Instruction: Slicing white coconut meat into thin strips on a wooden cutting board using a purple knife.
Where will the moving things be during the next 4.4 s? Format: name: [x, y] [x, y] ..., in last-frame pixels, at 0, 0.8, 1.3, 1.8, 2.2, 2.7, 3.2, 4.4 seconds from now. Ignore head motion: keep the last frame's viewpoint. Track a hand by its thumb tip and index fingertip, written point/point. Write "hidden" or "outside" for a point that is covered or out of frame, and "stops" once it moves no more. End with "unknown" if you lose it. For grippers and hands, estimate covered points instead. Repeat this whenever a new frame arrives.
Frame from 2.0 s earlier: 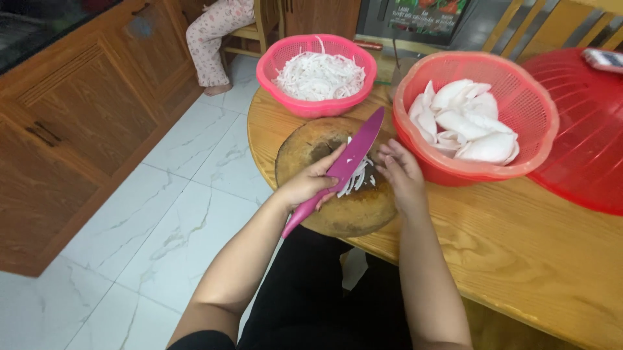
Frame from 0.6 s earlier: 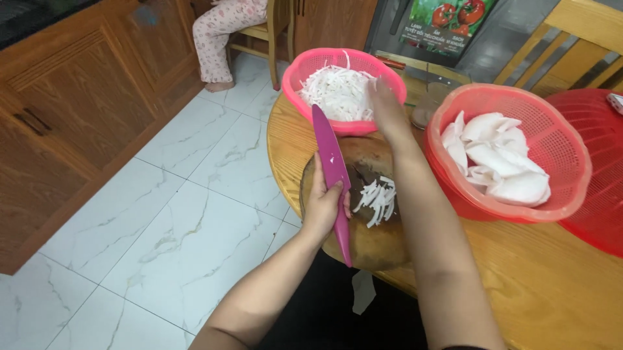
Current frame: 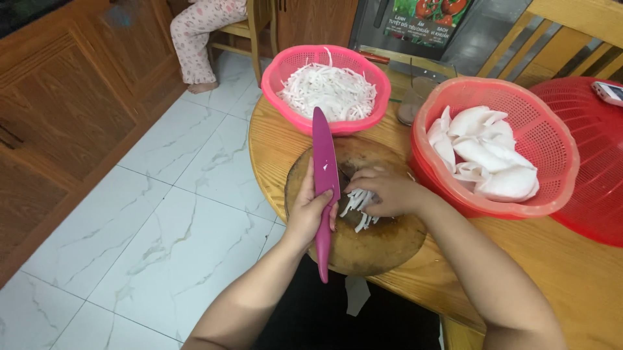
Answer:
purple knife: [326, 191] [327, 190] [315, 185] [316, 183] stops
bunch of thin coconut strips: [361, 206] [367, 209] [365, 118] hidden hidden hidden hidden hidden
small bunch of coconut strips: hidden hidden [374, 194] [374, 194] [374, 194] [356, 188] [371, 204] [366, 197]
left hand: [330, 193]/[313, 157] [330, 194]/[317, 156] [317, 188]/[299, 154] [319, 187]/[301, 152] [319, 188]/[302, 153] [322, 188]/[305, 153] stops
right hand: [363, 210]/[348, 188] [373, 208]/[357, 204] [356, 113]/[346, 102] [368, 172]/[358, 145] [386, 201]/[390, 179] [345, 200]/[354, 183] [362, 182]/[362, 175] [364, 213]/[376, 193]

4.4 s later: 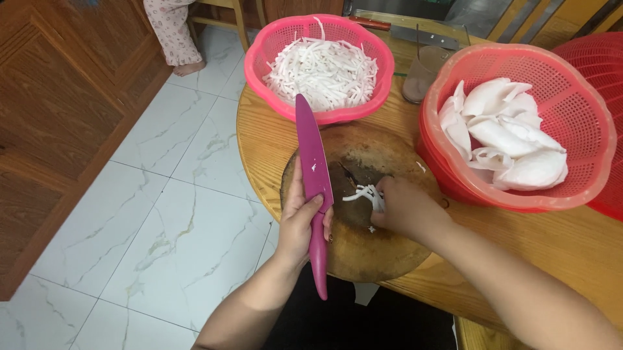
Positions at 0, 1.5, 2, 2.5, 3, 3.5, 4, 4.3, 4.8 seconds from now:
small bunch of coconut strips: [370, 196] [382, 198] [375, 193] [359, 189] [362, 75] hidden hidden hidden hidden
left hand: [321, 199]/[300, 155] [321, 201]/[302, 158] [321, 201]/[299, 157] [322, 201]/[302, 158] [319, 198]/[292, 156] [319, 201]/[297, 158] [313, 199]/[289, 157] stops
right hand: [368, 216]/[381, 190] [385, 211]/[392, 190] [381, 203]/[391, 203] [362, 197]/[365, 191] [358, 75]/[356, 68] [406, 223]/[402, 207] [359, 134]/[362, 129] [348, 97]/[348, 103] [320, 38]/[317, 43]

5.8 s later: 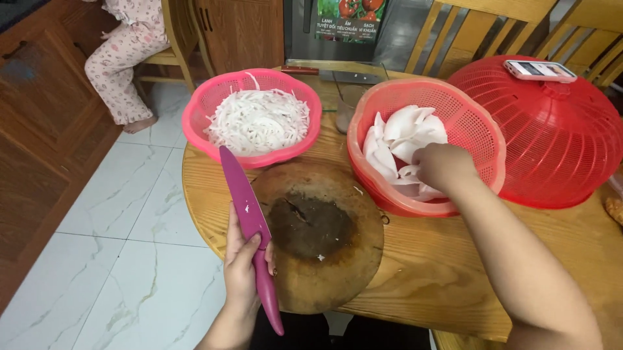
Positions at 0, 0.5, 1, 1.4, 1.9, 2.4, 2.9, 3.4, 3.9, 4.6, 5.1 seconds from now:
purple knife: [254, 233] [257, 233] [263, 232] [279, 244] [311, 291] [310, 292] [292, 274] [265, 249] [277, 241] [266, 241] [273, 241]
pointed white coconut piece: [413, 175] [414, 164] [332, 244] [331, 246] [329, 242] [330, 248] [300, 230] [300, 230] [300, 230] [325, 243] [317, 240]
left hand: [258, 238]/[230, 202] [259, 236]/[237, 201] [267, 237]/[237, 202] [280, 251]/[268, 203] [307, 321]/[317, 267] [307, 324]/[317, 267] [299, 285]/[306, 237] [270, 256]/[250, 216] [281, 255]/[263, 212] [275, 246]/[243, 215] [281, 249]/[253, 212]
right hand: [428, 168]/[415, 168] [427, 149]/[428, 138] [347, 250]/[362, 236] [339, 231]/[344, 224] [342, 233]/[347, 226] [344, 241]/[345, 232] [352, 213]/[352, 210] [353, 234]/[355, 221] [324, 251]/[316, 233] [324, 228]/[317, 225] [326, 241]/[319, 229]

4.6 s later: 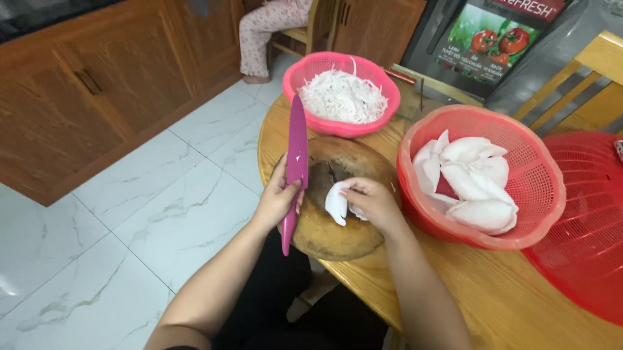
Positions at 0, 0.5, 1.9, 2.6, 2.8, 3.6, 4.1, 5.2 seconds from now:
purple knife: [296, 175] [300, 177] [306, 196] [307, 193] [309, 195] [312, 199] [311, 202] [313, 208]
left hand: [300, 182]/[290, 148] [303, 185]/[297, 149] [299, 198]/[324, 175] [299, 198]/[321, 172] [304, 199]/[324, 172] [303, 203]/[329, 179] [306, 204]/[320, 184] [304, 211]/[330, 184]
right hand: [343, 191]/[339, 187] [340, 205]/[340, 194] [338, 218]/[333, 206] [337, 217]/[334, 207] [337, 216]/[334, 207] [338, 218]/[335, 208] [335, 214]/[335, 210] [338, 220]/[335, 210]

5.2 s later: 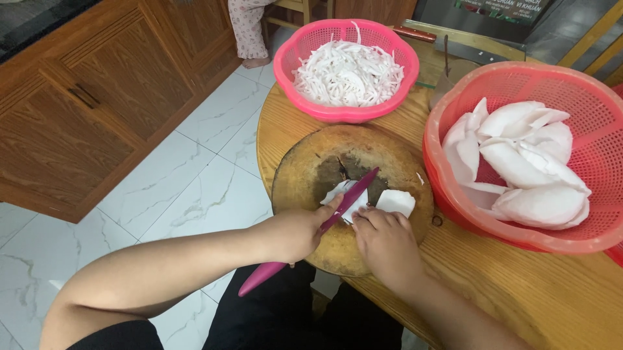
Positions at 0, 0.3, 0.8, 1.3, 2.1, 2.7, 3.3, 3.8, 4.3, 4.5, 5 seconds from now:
purple knife: [323, 227] [328, 220] [325, 227] [330, 224] [332, 227] [331, 234] [314, 207] [296, 205] [286, 205] stops
left hand: [312, 233]/[341, 192] [316, 227]/[346, 189] [316, 234]/[344, 191] [320, 231]/[346, 190] [322, 235]/[349, 192] [319, 246]/[347, 200] [307, 216]/[320, 178] [295, 205]/[304, 169] [284, 206]/[291, 171] stops
right hand: [356, 230]/[352, 217] [363, 234]/[355, 219] [366, 233]/[358, 218] [368, 233]/[360, 220] [366, 233]/[360, 220] [365, 231]/[362, 222] [369, 232]/[373, 222] [366, 219]/[368, 205] [358, 205]/[334, 190] [360, 208]/[340, 200] [363, 208]/[352, 204]

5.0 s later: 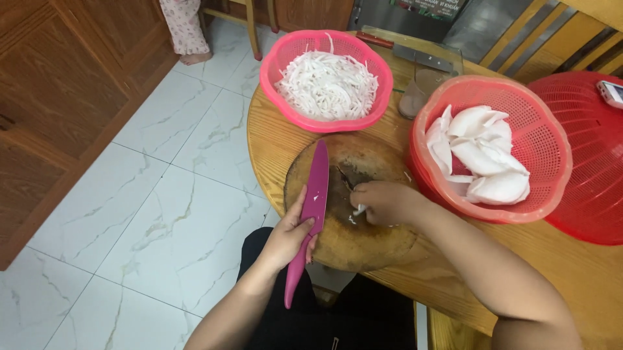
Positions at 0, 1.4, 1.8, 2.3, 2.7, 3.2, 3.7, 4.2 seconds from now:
purple knife: [311, 218] [312, 216] [313, 218] [314, 217] [315, 217] [352, 220] [352, 226] [348, 233]
squarish white coconut piece: [402, 208] [402, 208] [402, 208] [396, 207] [371, 218] stops
left hand: [312, 222]/[307, 186] [312, 222]/[307, 186] [312, 222]/[307, 186] [313, 220]/[304, 183] [317, 217]/[307, 182] [343, 235]/[358, 199] [331, 250]/[361, 213] [330, 250]/[364, 207]
right hand: [371, 210]/[360, 208] [382, 211]/[378, 210] [342, 112]/[343, 85] [405, 233]/[387, 199] [374, 234]/[360, 222] [376, 236]/[368, 231] stops

